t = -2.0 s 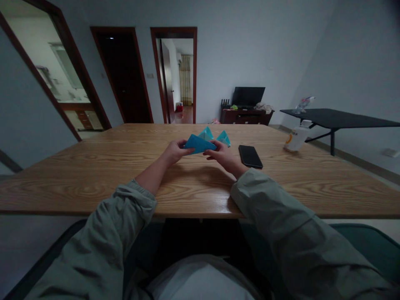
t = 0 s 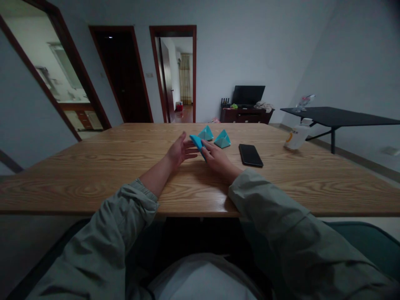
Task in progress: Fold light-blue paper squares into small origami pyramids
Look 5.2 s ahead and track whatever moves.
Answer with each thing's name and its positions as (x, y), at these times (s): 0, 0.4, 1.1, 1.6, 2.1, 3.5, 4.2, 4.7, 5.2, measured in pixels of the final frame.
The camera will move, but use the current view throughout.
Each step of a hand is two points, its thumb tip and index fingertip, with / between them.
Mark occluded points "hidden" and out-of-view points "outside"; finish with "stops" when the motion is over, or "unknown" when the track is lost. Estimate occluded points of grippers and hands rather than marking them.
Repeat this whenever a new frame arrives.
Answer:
bright blue origami paper: (198, 144) (203, 147) (200, 146) (200, 147) (206, 145) (202, 148) (199, 145) (198, 154) (198, 154)
left hand: (190, 134)/(199, 143) (206, 150)/(204, 140) (198, 150)/(201, 139) (198, 146)/(197, 140) (200, 148)/(200, 143) (194, 148)/(201, 138) (200, 147)/(196, 141) (200, 161)/(199, 153) (199, 161)/(200, 156)
right hand: (201, 149)/(198, 140) (202, 150)/(195, 144) (202, 152)/(201, 136) (206, 148)/(204, 139) (204, 146)/(206, 144) (211, 151)/(200, 139) (206, 149)/(204, 139) (202, 157)/(201, 156) (201, 158)/(202, 158)

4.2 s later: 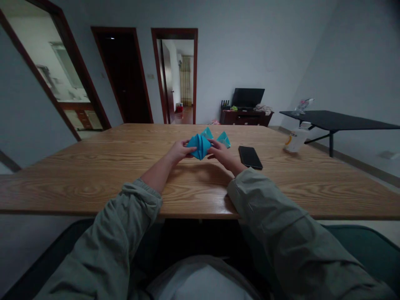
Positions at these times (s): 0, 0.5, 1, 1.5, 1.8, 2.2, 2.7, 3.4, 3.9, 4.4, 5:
bright blue origami paper: (199, 146) (198, 155) (198, 155) (200, 156) (198, 160) (198, 162) stops
left hand: (200, 148)/(196, 142) (200, 162)/(199, 154) (199, 162)/(200, 157) (200, 157)/(198, 152) (197, 159)/(197, 155) (190, 159)/(193, 158) (184, 156)/(188, 160) (183, 157)/(189, 161) (184, 159)/(189, 160) (190, 158)/(190, 160) (190, 161)/(192, 160)
right hand: (206, 150)/(204, 140) (202, 158)/(201, 157) (201, 159)/(202, 159) (201, 155)/(201, 154) (204, 158)/(203, 155) (207, 160)/(206, 156) (211, 157)/(210, 156) (215, 159)/(208, 160) (215, 159)/(208, 161) (214, 159)/(208, 160) (205, 161)/(203, 156)

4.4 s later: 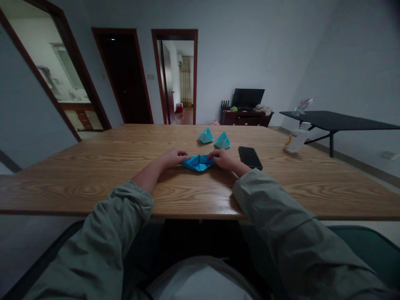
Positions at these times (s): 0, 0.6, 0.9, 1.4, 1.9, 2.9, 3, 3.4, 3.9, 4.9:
left hand: (190, 159)/(189, 161) (190, 161)/(192, 161) (190, 164)/(195, 165) (191, 168)/(197, 168) unknown
right hand: (214, 159)/(208, 161) (205, 161)/(203, 156) (203, 168)/(202, 158) (202, 170)/(202, 156) (201, 170)/(202, 154) (201, 167)/(201, 163) (201, 168)/(201, 162) (200, 169)/(199, 159) (200, 169)/(199, 160) (200, 170)/(200, 166)

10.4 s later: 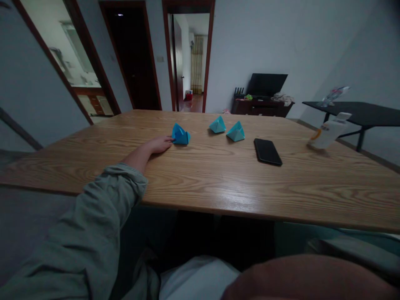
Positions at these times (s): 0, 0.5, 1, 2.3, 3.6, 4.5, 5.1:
pale turquoise origami paper: (236, 133) (236, 133) (236, 128) (214, 147) (215, 138) (216, 140) (213, 135)

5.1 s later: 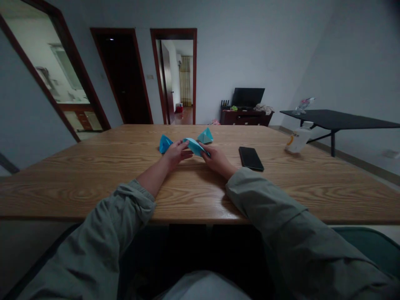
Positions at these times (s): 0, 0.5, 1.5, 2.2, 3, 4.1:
pale turquoise origami paper: (196, 147) (200, 148) (198, 148) (201, 144) (198, 143) (195, 156)
left hand: (190, 142)/(189, 141) (199, 152)/(199, 141) (194, 153)/(195, 144) (197, 150)/(199, 144) (197, 146)/(196, 138) (185, 161)/(186, 160)
right hand: (202, 153)/(198, 143) (198, 154)/(193, 148) (202, 148)/(209, 135) (201, 148)/(202, 148) (202, 150)/(202, 148) (206, 160)/(204, 159)

